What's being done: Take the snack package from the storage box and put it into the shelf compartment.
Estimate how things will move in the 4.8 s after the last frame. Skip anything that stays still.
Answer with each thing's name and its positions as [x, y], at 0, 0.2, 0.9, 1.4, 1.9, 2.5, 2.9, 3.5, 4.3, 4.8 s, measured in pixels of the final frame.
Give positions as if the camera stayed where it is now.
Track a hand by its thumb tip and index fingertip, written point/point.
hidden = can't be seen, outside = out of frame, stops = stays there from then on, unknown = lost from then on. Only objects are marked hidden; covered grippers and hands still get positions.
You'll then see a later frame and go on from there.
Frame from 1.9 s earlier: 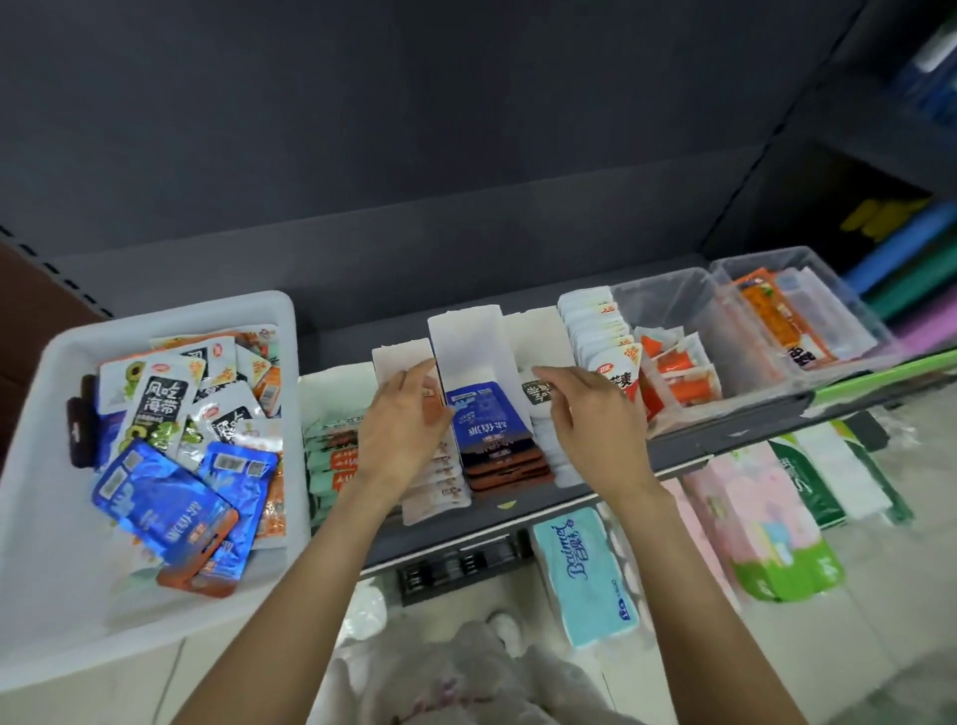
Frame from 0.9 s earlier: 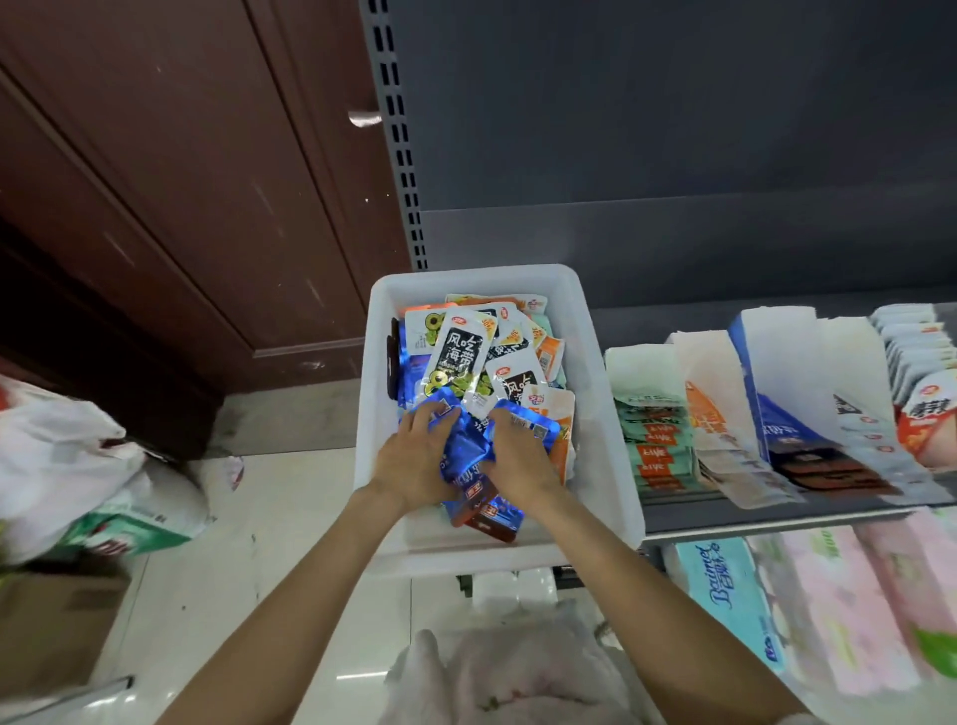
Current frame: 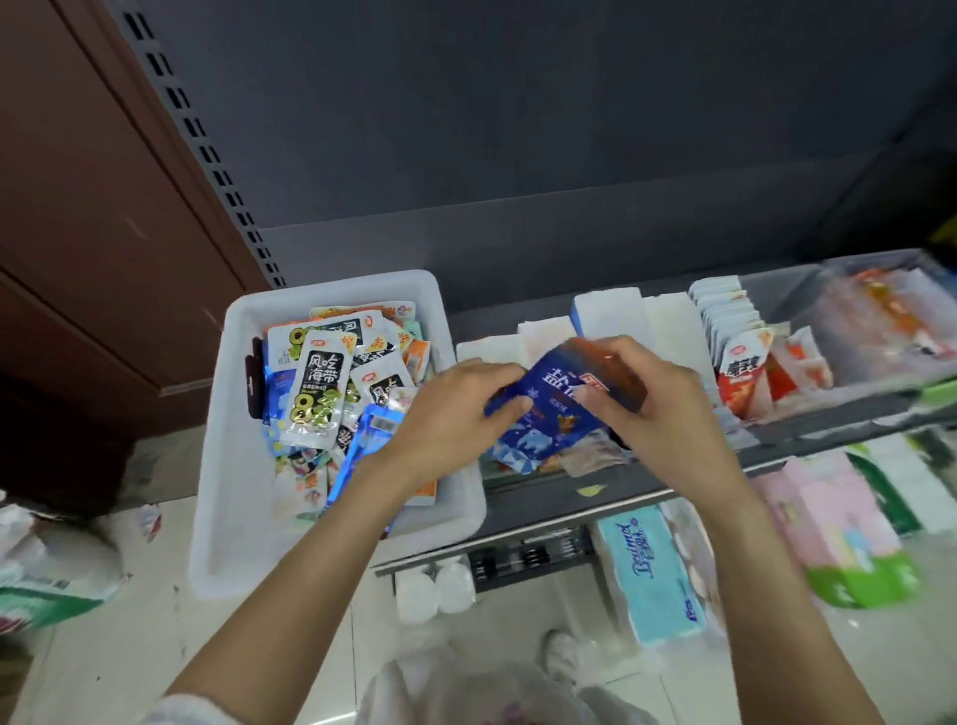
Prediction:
blue snack packet: [562, 401] [685, 384] [635, 387] [626, 394] [626, 394] [626, 394] [626, 394] [626, 394] [626, 394] hidden
blue snack packet: [363, 451] [363, 451] [363, 451] [363, 451] [385, 470] [370, 464] [345, 421] [382, 418] [668, 352] [612, 378]
left hand: [529, 391]/[524, 382] [610, 362]/[612, 330] [601, 403]/[587, 344] [576, 431]/[567, 381] [352, 485]/[327, 463] [342, 464]/[331, 441] [293, 395]/[295, 365] [336, 414]/[336, 396] [599, 383]/[574, 334] [606, 402]/[589, 340]
right hand: [572, 386]/[578, 355] [724, 358]/[713, 340] [665, 376]/[637, 349] [648, 390]/[625, 355] [417, 455]/[395, 451] [339, 501]/[371, 440] [358, 398]/[364, 400] [410, 409]/[404, 392] [726, 355]/[721, 322] [657, 388]/[620, 360]

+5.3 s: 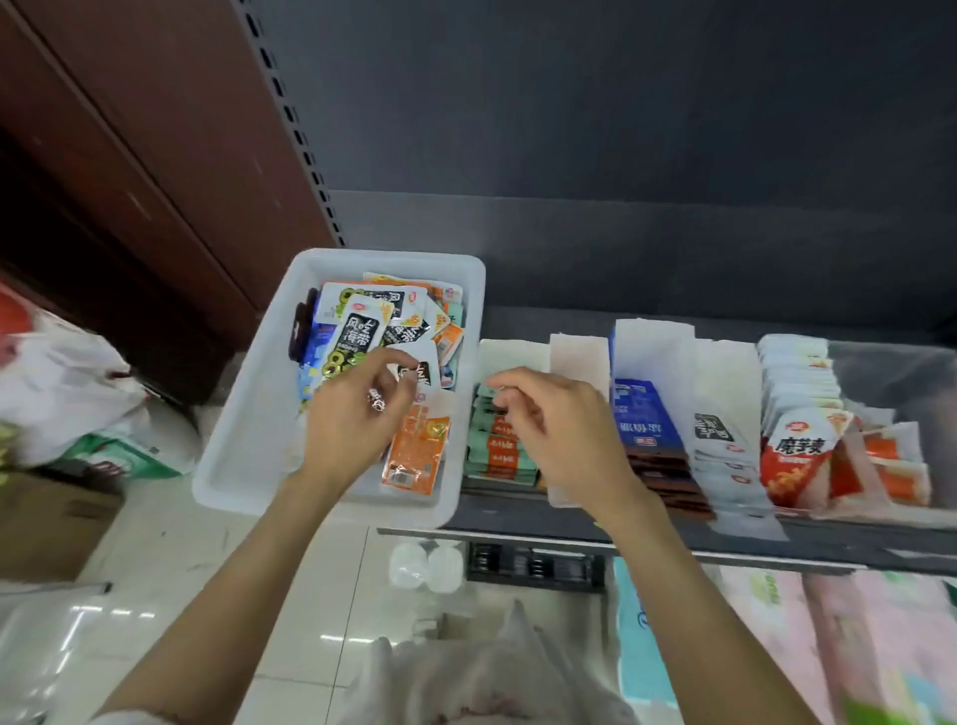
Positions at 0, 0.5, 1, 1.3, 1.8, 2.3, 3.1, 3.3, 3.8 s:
white and black kelp snack packet: [353, 341] [353, 341] [330, 349] [321, 379] [456, 407] [807, 440] [712, 419] [706, 418] [717, 427]
left hand: [413, 371]/[414, 364] [357, 370]/[321, 330] [320, 362]/[316, 332] [294, 386]/[308, 357] [418, 392]/[423, 368] [678, 415]/[665, 381] [697, 415]/[680, 366] [698, 425]/[686, 368] [488, 387]/[488, 382]
right hand: [509, 388]/[487, 380] [381, 375]/[378, 326] [349, 343]/[372, 309] [358, 355]/[375, 348] [506, 419]/[504, 410] [859, 481]/[887, 472] [748, 446]/[736, 431] [749, 456]/[732, 436] [604, 408]/[578, 395]

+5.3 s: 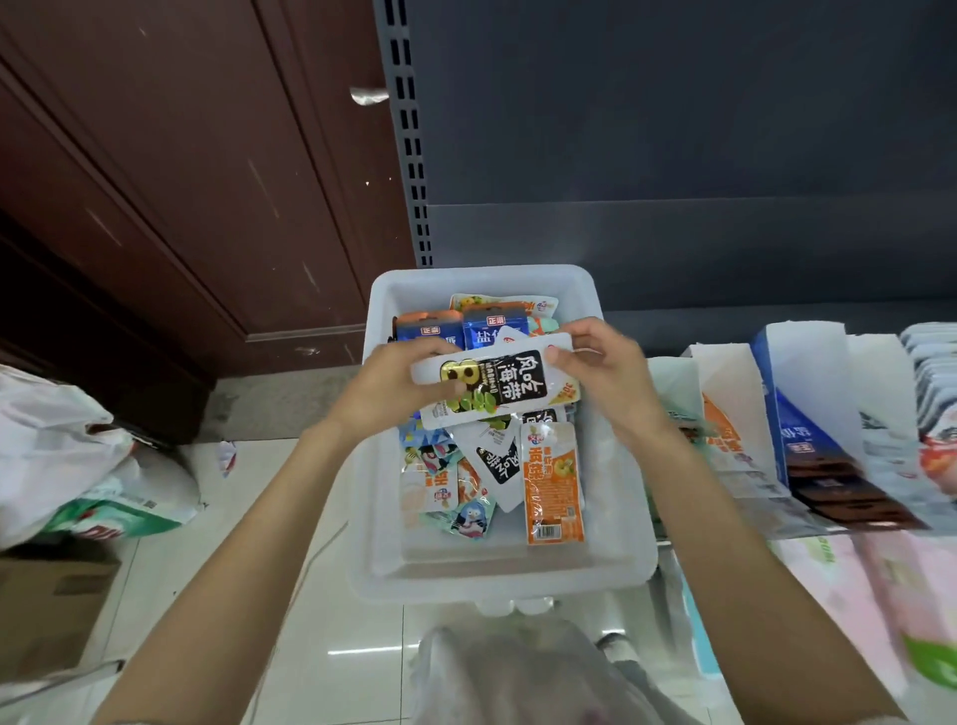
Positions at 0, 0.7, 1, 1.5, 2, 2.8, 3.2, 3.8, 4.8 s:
white and black kelp snack packet: [496, 380] [948, 440] outside [877, 418] [884, 422] [884, 422] [884, 422] [884, 422] hidden
white and black kelp snack packet: [493, 372] [493, 372] [493, 372] [493, 372] [493, 372] [492, 373] [502, 405] [686, 442] [901, 408]
left hand: [467, 384]/[472, 361] [881, 416]/[875, 381] [885, 409]/[840, 358] [862, 429]/[841, 359] [679, 392]/[672, 384] [496, 392]/[479, 373] [489, 415]/[486, 382] [595, 403]/[595, 387] [854, 407]/[831, 378]
right hand: [545, 349]/[550, 340] outside outside [929, 444]/[888, 412] [804, 403]/[776, 369] [508, 421]/[513, 380] [537, 370]/[550, 342] [758, 450]/[764, 444] [956, 408]/outside

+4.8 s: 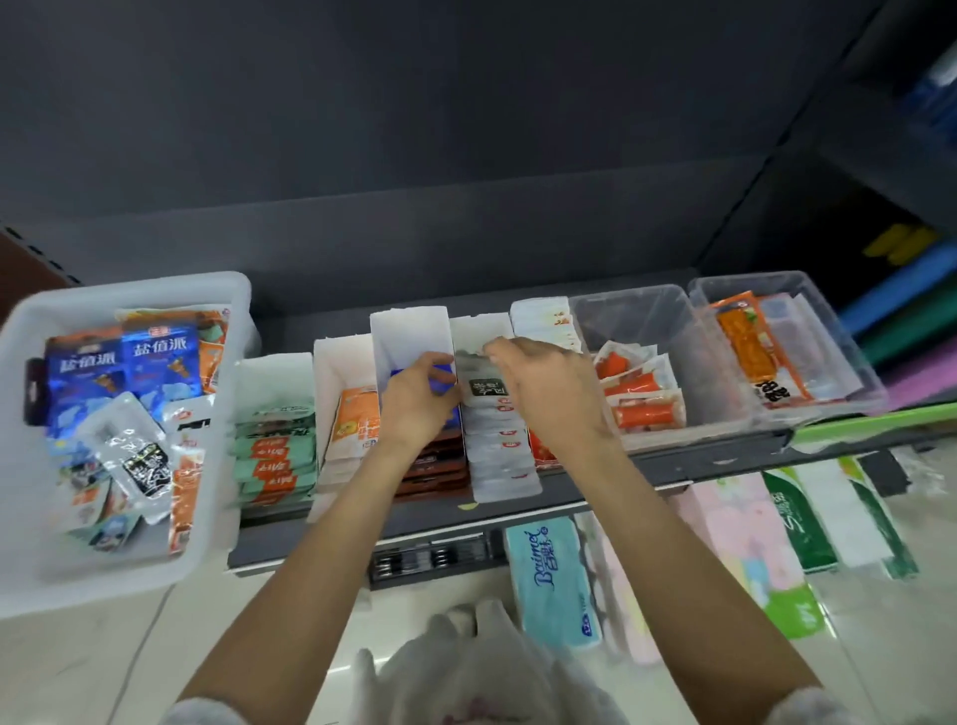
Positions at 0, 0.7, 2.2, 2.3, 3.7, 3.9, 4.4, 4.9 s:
blue snack packet: [85, 389] [85, 389] [32, 366] [13, 366] [414, 356] [408, 391] [402, 403] [402, 403]
left hand: [462, 384]/[451, 358] [402, 366]/[412, 347] outside outside [390, 397]/[364, 345] [402, 416]/[384, 351] [317, 394]/[319, 356] [89, 451]/[70, 418]
right hand: [513, 376]/[497, 358] [477, 410]/[449, 386] [116, 444]/[140, 395] [85, 419]/[115, 371] [439, 367]/[444, 353] [441, 419]/[428, 402] [381, 412]/[374, 389] [137, 432]/[136, 395]

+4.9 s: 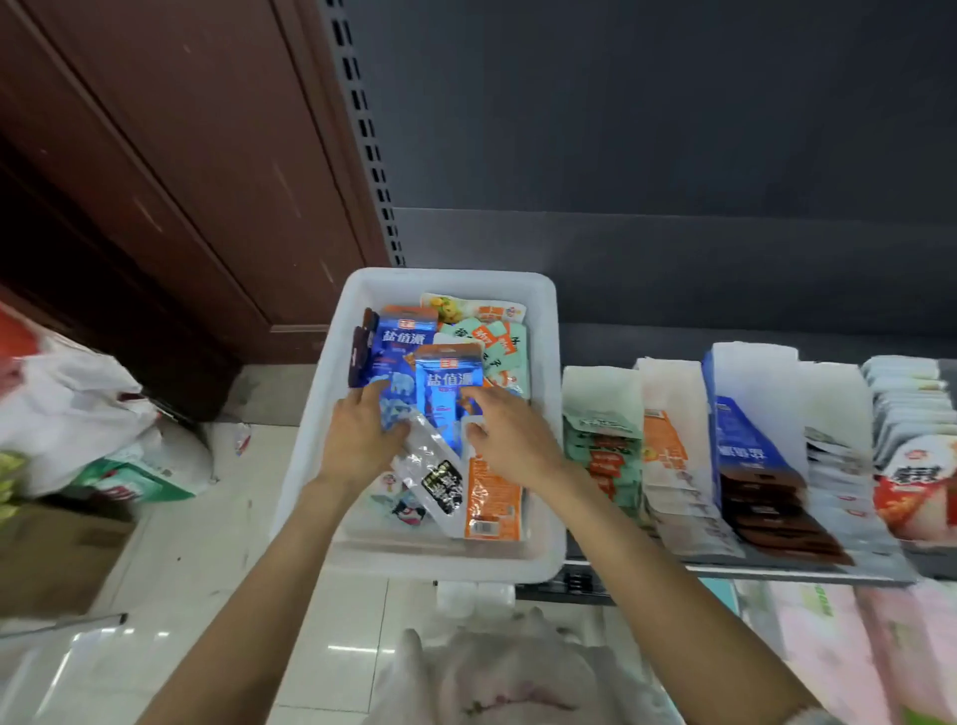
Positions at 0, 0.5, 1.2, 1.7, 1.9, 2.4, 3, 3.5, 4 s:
blue snack packet: [446, 392] [440, 390] [483, 367] [751, 397] [805, 425] [756, 433] [744, 436] stops
blue snack packet: [399, 356] [399, 356] [399, 356] [399, 356] [399, 356] [399, 356] [399, 356] [407, 356] [434, 381]
left hand: [404, 423]/[384, 387] [403, 407]/[391, 366] [445, 376]/[440, 343] [690, 380]/[703, 367] [754, 397]/[763, 394] [722, 428]/[735, 419] [560, 372]/[570, 355] [412, 376]/[385, 341] [430, 390]/[408, 342]
right hand: [468, 417]/[461, 380] [437, 390]/[475, 356] [526, 361]/[545, 347] [817, 429]/[833, 422] [881, 471]/[881, 455] [805, 467]/[790, 435] [669, 416]/[653, 400] [447, 420]/[435, 375] [451, 415]/[458, 385]

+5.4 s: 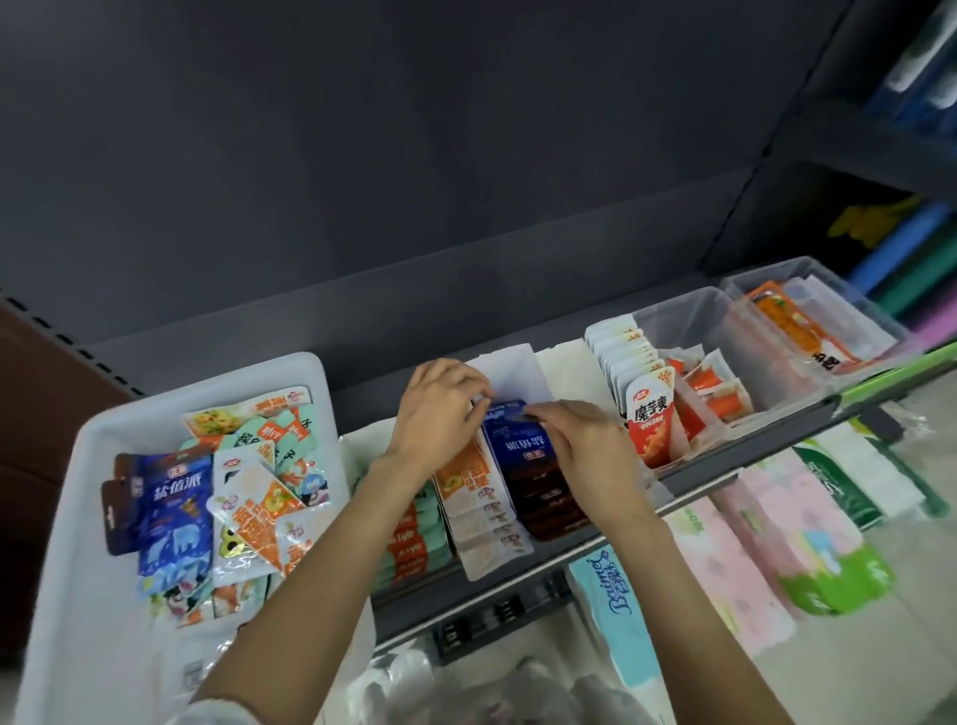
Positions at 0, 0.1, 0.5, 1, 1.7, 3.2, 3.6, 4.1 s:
orange and white snack packet: [259, 511] [259, 511] [261, 510] [264, 508] [293, 467] [462, 463] stops
white and black kelp snack packet: hidden hidden hidden hidden [242, 569] [283, 551] [285, 544] [214, 533]
left hand: [484, 396]/[488, 392] [481, 402]/[487, 396] [284, 449]/[289, 428] [289, 562]/[270, 542] [238, 510]/[237, 480] [272, 527]/[249, 511] [311, 573]/[266, 522] [182, 536]/[205, 523]
right hand: [544, 430]/[530, 408] [540, 449]/[518, 434] [365, 449]/[331, 435] [283, 530]/[269, 511] [281, 442]/[274, 444] [355, 518]/[324, 498] [289, 566]/[266, 505] [245, 478]/[247, 453]

